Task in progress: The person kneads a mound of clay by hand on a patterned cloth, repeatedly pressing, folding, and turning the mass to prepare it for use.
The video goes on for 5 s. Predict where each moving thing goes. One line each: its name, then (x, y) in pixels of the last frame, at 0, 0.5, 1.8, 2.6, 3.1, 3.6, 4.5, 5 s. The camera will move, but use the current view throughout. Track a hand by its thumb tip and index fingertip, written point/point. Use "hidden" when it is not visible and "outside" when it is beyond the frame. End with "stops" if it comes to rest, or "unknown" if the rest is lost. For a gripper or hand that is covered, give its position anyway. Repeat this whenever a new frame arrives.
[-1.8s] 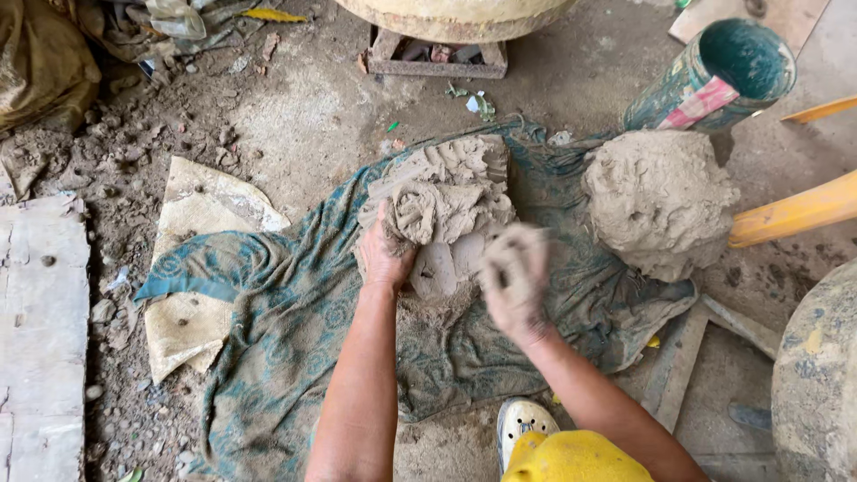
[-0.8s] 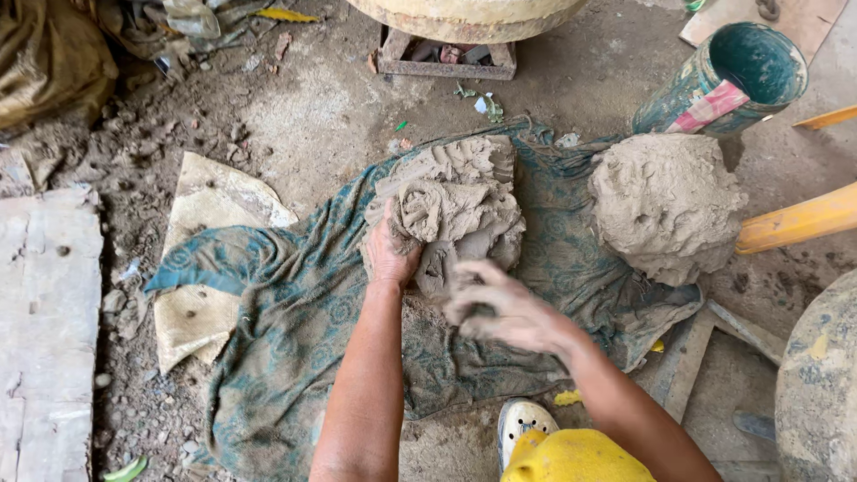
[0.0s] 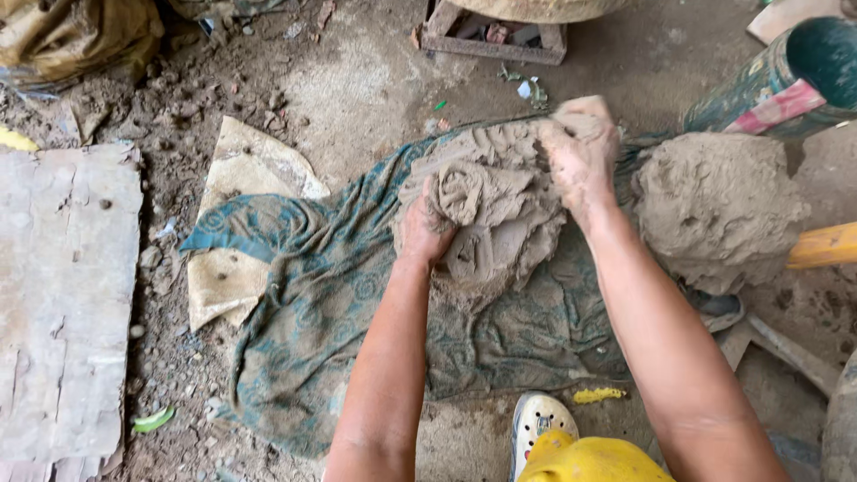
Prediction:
kneaded lump of grey clay: (482, 204) (487, 267) (485, 258) (481, 252) (482, 234) (481, 211) (488, 208) (491, 211)
left hand: (462, 219)/(433, 177) (470, 314)/(439, 218) (460, 301)/(437, 236) (470, 280)/(434, 186) (439, 249)/(442, 216) (451, 230)/(441, 185) stops
right hand: (541, 128)/(557, 113) (503, 302)/(528, 226) (494, 292)/(522, 233) (499, 292)/(527, 222) (514, 250)/(513, 205) (501, 231)/(528, 164) (478, 304)/(487, 295) (760, 146)/(759, 117)

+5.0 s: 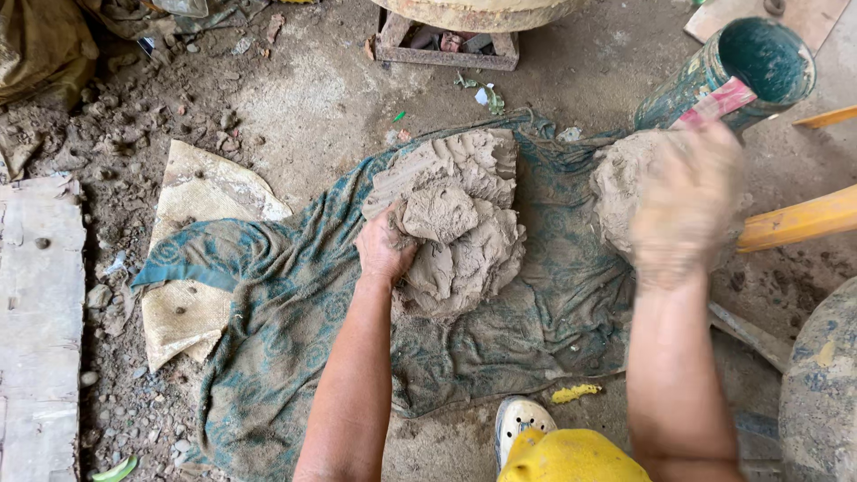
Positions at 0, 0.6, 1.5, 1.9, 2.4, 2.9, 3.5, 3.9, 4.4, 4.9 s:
kneaded lump of grey clay: (455, 225) (446, 222) (453, 289) (444, 247) (448, 246) (442, 261) (441, 244) (449, 267) (439, 227) (451, 281)
left hand: (417, 248)/(400, 201) (419, 248)/(397, 201) (436, 330)/(419, 260) (389, 269)/(402, 234) (448, 282)/(410, 220) (406, 278)/(409, 240) (441, 273)/(410, 214) (421, 282)/(419, 246) (412, 242)/(411, 202) (416, 300)/(424, 258)
right hand: (691, 153)/(688, 123) (474, 228)/(459, 209) (462, 322)/(470, 256) (465, 270)/(464, 216) (451, 289)/(471, 222) (462, 277)/(454, 233) (456, 286)/(462, 221) (462, 289)/(454, 247) (465, 235)/(456, 195) (460, 299)/(440, 271)

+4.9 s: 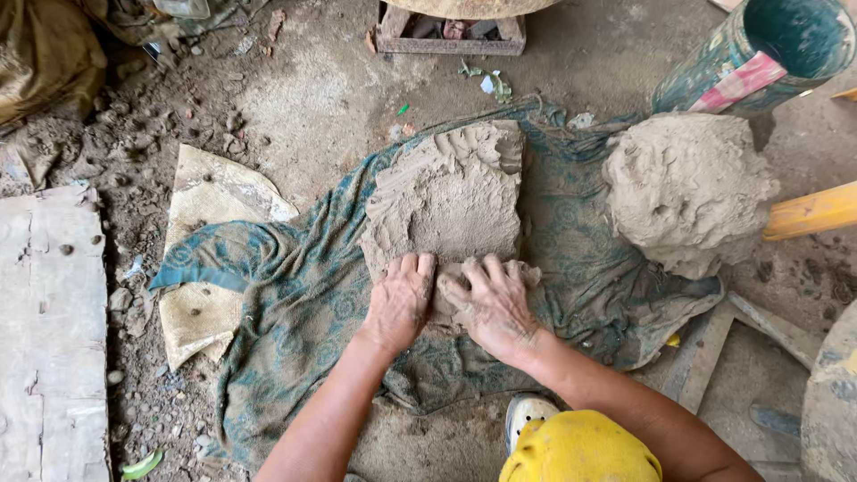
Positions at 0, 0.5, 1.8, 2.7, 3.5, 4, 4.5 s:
kneaded lump of grey clay: (453, 287) (438, 253) (489, 326) (452, 258) (432, 208) (422, 196) (434, 197)
left hand: (418, 306)/(425, 264) (440, 258)/(395, 206) (453, 353)/(467, 306) (425, 318)/(407, 254) (405, 229)/(376, 195) (401, 227)/(376, 189) (381, 218)/(374, 200)
right hand: (462, 306)/(440, 277) (457, 243)/(439, 214) (550, 359)/(559, 337) (484, 304)/(471, 221) (458, 263)/(487, 173) (432, 188)/(434, 142) (467, 242)/(456, 214)

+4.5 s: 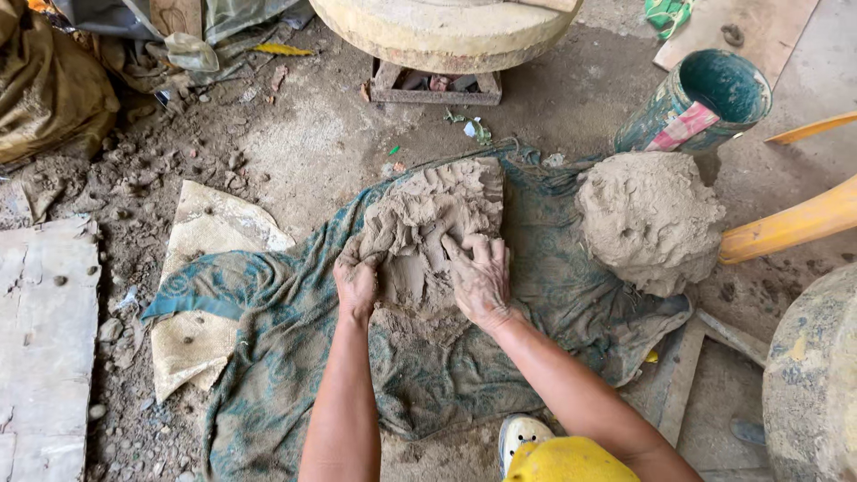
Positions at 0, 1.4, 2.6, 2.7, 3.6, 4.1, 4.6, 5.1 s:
left hand: (375, 248)/(368, 231) (381, 269)/(372, 246) (380, 276)/(371, 250) (372, 285)/(348, 262) (399, 283)/(375, 265) (390, 278)/(362, 257) (390, 288)/(357, 262) (419, 267)/(375, 231)
right hand: (457, 269)/(446, 243) (446, 275)/(458, 246) (450, 281)/(453, 263) (451, 281)/(454, 265) (450, 284)/(456, 261) (447, 285)/(454, 266) (453, 284)/(457, 264) (416, 202)/(408, 166)

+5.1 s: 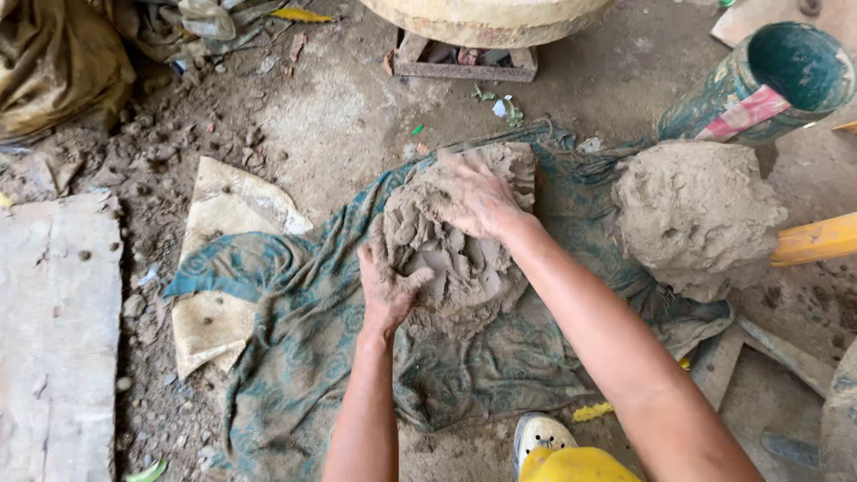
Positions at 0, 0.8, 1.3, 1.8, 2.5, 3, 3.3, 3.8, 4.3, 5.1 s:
kneaded lump of grey clay: (445, 225) (443, 265) (460, 279) (456, 285) (446, 288) (448, 289) (456, 279) (458, 275) stops
left hand: (432, 267)/(386, 226) (417, 297)/(391, 250) (451, 332)/(400, 265) (422, 318)/(398, 288) (442, 327)/(382, 275) (431, 320)/(415, 278) (423, 297)/(416, 282) (417, 307)/(409, 281) (398, 299)/(366, 258) (444, 290)/(428, 266)
right hand: (430, 197)/(422, 158) (468, 273)/(452, 236) (481, 314)/(466, 262) (485, 308)/(483, 294) (446, 277)/(423, 244) (452, 263)/(430, 246) (457, 266)/(441, 224) (456, 226)/(453, 214) (478, 216)/(473, 215) (474, 233)/(485, 227)

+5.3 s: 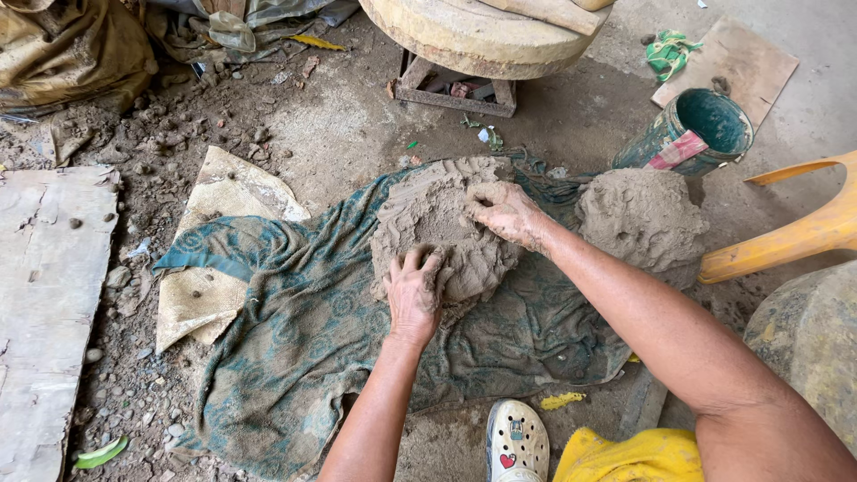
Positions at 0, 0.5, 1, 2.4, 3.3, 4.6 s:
kneaded lump of grey clay: (455, 256) (454, 252) (448, 251) (440, 256) stops
left hand: (434, 277)/(444, 252) (420, 254)/(421, 245) (427, 258)/(406, 230) (402, 240)/(401, 227) (412, 242)/(407, 219) (382, 234)/(385, 223)
right hand: (466, 207)/(473, 210) (463, 215)/(464, 215) (458, 229)/(435, 214) (436, 235)/(414, 224) (431, 233)/(405, 204) (433, 238)/(400, 175)

